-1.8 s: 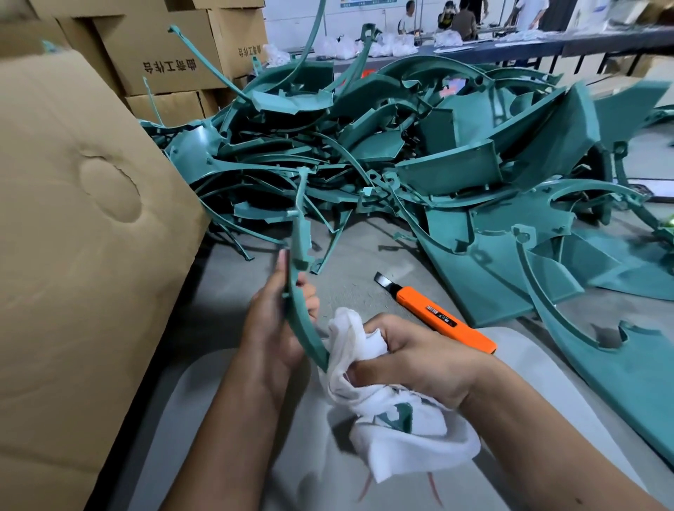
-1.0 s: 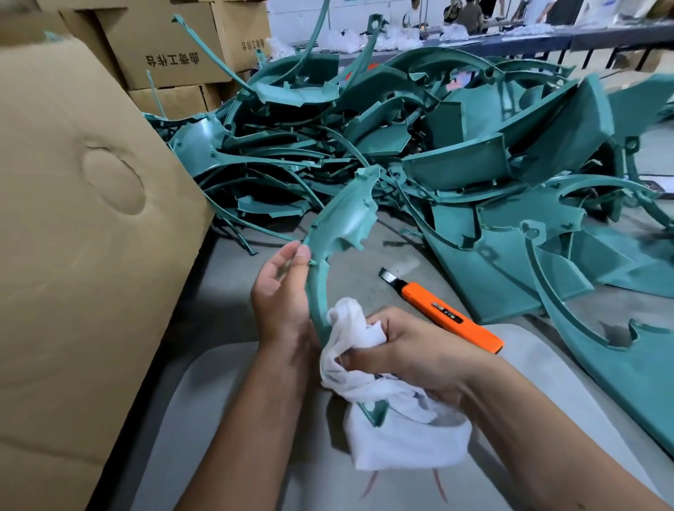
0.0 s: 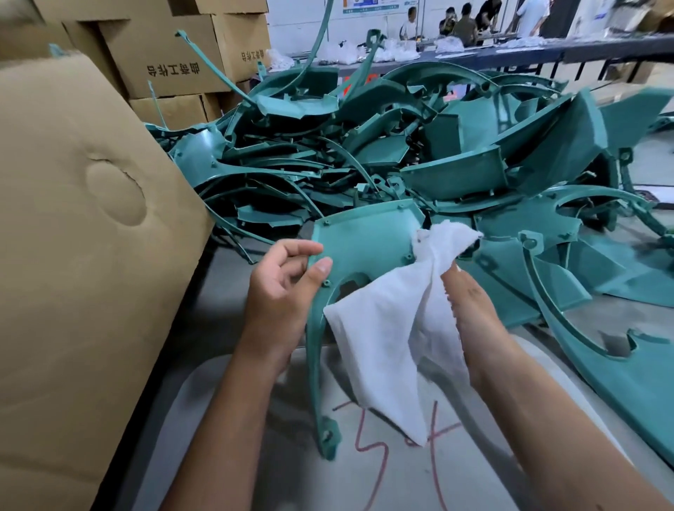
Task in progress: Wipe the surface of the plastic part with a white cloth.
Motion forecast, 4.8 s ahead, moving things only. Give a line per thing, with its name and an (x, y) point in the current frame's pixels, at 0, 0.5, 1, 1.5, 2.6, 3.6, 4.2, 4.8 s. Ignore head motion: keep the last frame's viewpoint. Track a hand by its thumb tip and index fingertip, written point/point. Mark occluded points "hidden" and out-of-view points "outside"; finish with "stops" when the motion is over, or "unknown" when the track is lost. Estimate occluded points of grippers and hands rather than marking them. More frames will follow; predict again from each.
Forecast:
curved green plastic part: (360, 244) (382, 244) (373, 255) (392, 207) (360, 247) (348, 224) (382, 242) (350, 276)
white cloth: (400, 321) (426, 337) (462, 322) (429, 304) (409, 317) (389, 313) (417, 312) (405, 324)
left hand: (325, 264)/(321, 254) (375, 273)/(377, 267) (337, 277)/(348, 295) (297, 262)/(274, 254) (366, 277)/(363, 267) (367, 278)/(364, 262) (372, 297)/(382, 271) (327, 302)/(345, 279)
right hand: (430, 246)/(412, 287) (429, 249)/(444, 283) (460, 237)/(446, 263) (445, 252)/(443, 247) (429, 250)/(410, 244) (385, 277)/(370, 286) (425, 268)/(417, 266) (407, 290)/(400, 286)

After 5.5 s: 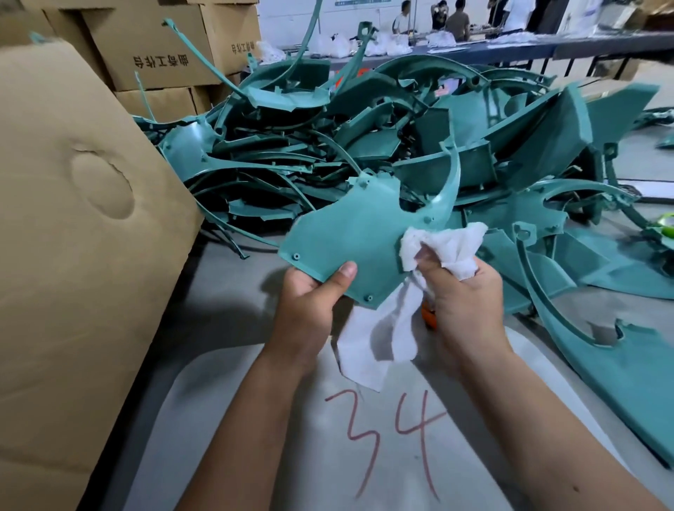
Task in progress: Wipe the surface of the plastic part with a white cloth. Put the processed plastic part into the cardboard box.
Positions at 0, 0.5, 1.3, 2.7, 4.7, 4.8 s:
curved green plastic part: (356, 237) (322, 271) (331, 265) (302, 252) outside outside
white cloth: (405, 295) (428, 283) (385, 271) (441, 280) (388, 378) (388, 378)
left hand: (350, 266)/(353, 243) (310, 301)/(317, 269) (317, 271)/(331, 284) (275, 274)/(278, 273) outside outside
right hand: (414, 250)/(413, 255) (440, 241)/(433, 239) (374, 290)/(370, 273) (453, 265)/(458, 254) (55, 54)/(47, 70) (226, 134)/(218, 144)

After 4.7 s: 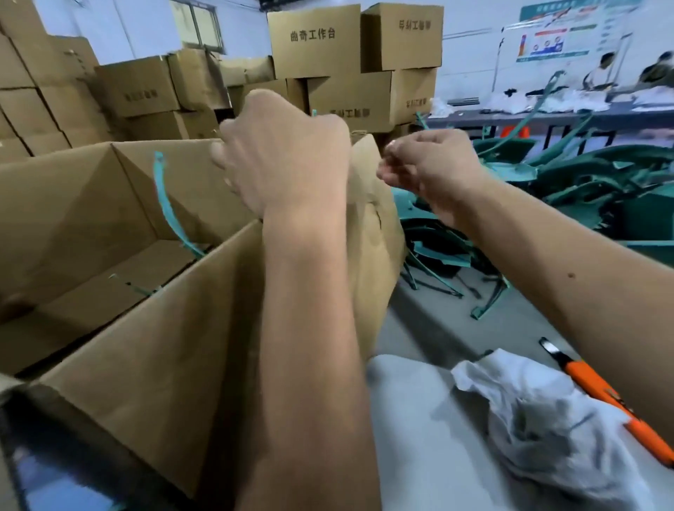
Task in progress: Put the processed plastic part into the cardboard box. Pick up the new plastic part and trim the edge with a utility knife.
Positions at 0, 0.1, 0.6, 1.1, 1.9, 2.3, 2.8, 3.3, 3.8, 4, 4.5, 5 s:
orange utility knife: (606, 396) (606, 396) (616, 381) outside outside (651, 326) (669, 336) (621, 338) (588, 345) (602, 340) outside (557, 352)
curved green plastic part: outside outside outside outside outside (525, 344) (540, 289) (508, 289) (504, 277) (509, 284) (505, 286) (484, 289)
left hand: (311, 116)/(300, 119) (387, 122)/(377, 105) (584, 317)/(600, 323) (611, 296)/(627, 297) (628, 234)/(640, 250) (421, 239)/(428, 252) (532, 323)/(522, 301) (546, 327)/(540, 320) (502, 302)/(499, 302) (512, 306)/(506, 300) (498, 302)/(490, 297) (489, 303)/(488, 304)
right hand: (394, 151)/(389, 160) (468, 202)/(463, 209) (574, 382)/(609, 384) outside outside (570, 340)/(587, 327) (598, 321)/(615, 322) (550, 337)/(565, 339) (555, 343)/(571, 367) (570, 337)/(583, 362) outside (529, 354)/(535, 359)

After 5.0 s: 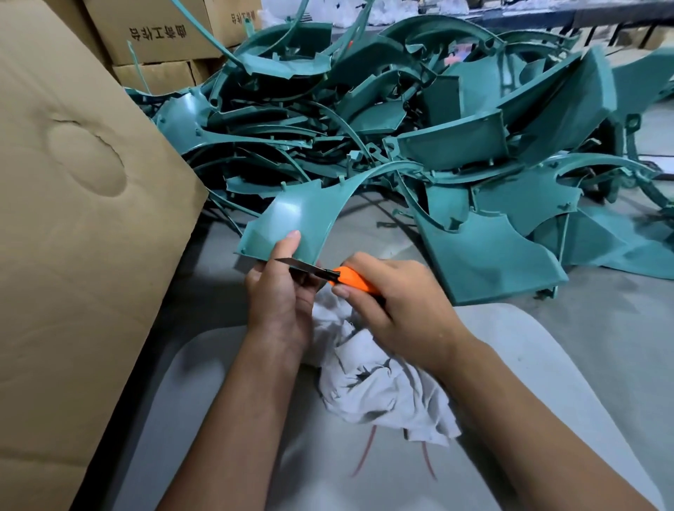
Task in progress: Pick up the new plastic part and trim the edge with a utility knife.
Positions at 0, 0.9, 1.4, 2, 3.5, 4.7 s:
orange utility knife: (348, 278) (503, 212) (412, 229) (404, 235) (400, 293) (409, 238)
curved green plastic part: (295, 219) (311, 211) (339, 249) (340, 249) (315, 249) (345, 271)
left hand: (300, 234)/(298, 236) (309, 238)/(298, 234) (314, 256)/(335, 243) (331, 269)/(339, 259) (298, 255)/(310, 247) (343, 284)/(368, 272)
right hand: (338, 283)/(349, 285) (498, 204)/(496, 239) (403, 230)/(409, 257) (401, 233)/(417, 261) (386, 251)/(417, 310) (400, 229)/(414, 273)

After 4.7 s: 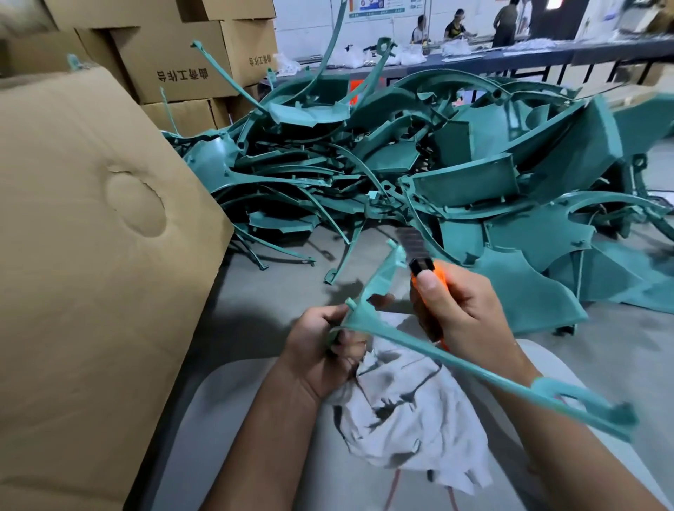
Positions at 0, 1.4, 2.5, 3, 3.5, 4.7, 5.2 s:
orange utility knife: (430, 276) (456, 274) (424, 294) (424, 293) (444, 268) (463, 295) (477, 251)
curved green plastic part: (366, 306) (368, 254) (346, 299) (338, 288) (338, 278) (359, 279) (378, 276)
left hand: (364, 318)/(389, 307) (333, 271)/(322, 268) (334, 298)/(321, 308) (317, 295)/(309, 294) (295, 295)/(276, 292) (320, 271)/(319, 247) (353, 283)/(348, 257)
right hand: (422, 268)/(434, 310) (450, 247)/(439, 270) (415, 293)/(424, 319) (413, 291)/(419, 317) (439, 267)/(438, 291) (412, 286)/(417, 285) (472, 246)/(461, 277)

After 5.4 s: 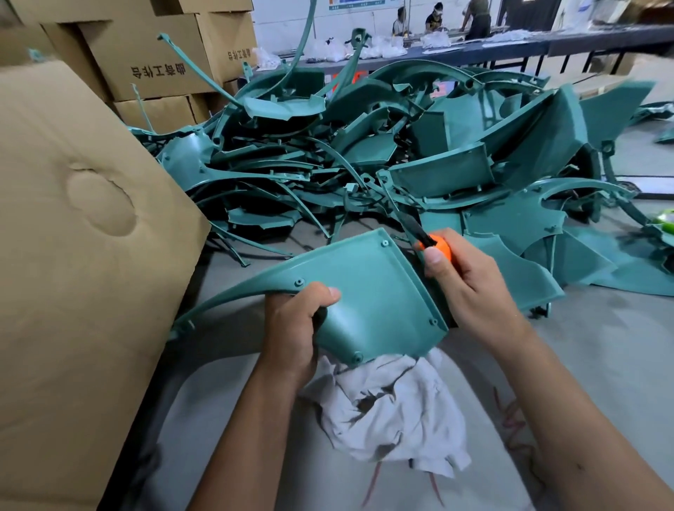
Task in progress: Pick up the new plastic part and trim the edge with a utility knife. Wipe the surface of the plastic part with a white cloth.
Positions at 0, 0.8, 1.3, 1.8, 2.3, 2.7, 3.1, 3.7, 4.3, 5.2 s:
white cloth: (390, 406) (390, 406) (390, 406) (390, 406) (390, 406) (396, 290) (377, 248) (423, 271) (385, 296) (432, 277)
orange utility knife: (433, 248) (431, 299) (407, 261) (444, 252) (440, 273) (436, 292) (431, 314) stops
curved green plastic part: (366, 295) (322, 267) (358, 278) (375, 272) (315, 253) (309, 251) (338, 280) (365, 252) (336, 245) (358, 279)
left hand: (343, 300)/(343, 284) (281, 269)/(291, 259) (365, 284)/(372, 286) (360, 292)/(365, 293) (304, 262)/(290, 274) (304, 265)/(294, 281) (360, 289)/(365, 274) (355, 273)/(338, 246) (311, 254)/(316, 254) (331, 269)/(328, 257)
right hand: (426, 246)/(422, 263) (428, 263)/(450, 316) (397, 261)/(408, 280) (437, 247)/(449, 270) (367, 381)/(353, 327) (414, 285)/(424, 280) (386, 292)/(374, 249) (414, 248)/(422, 276) (386, 264)/(427, 299) (442, 237)/(439, 259)

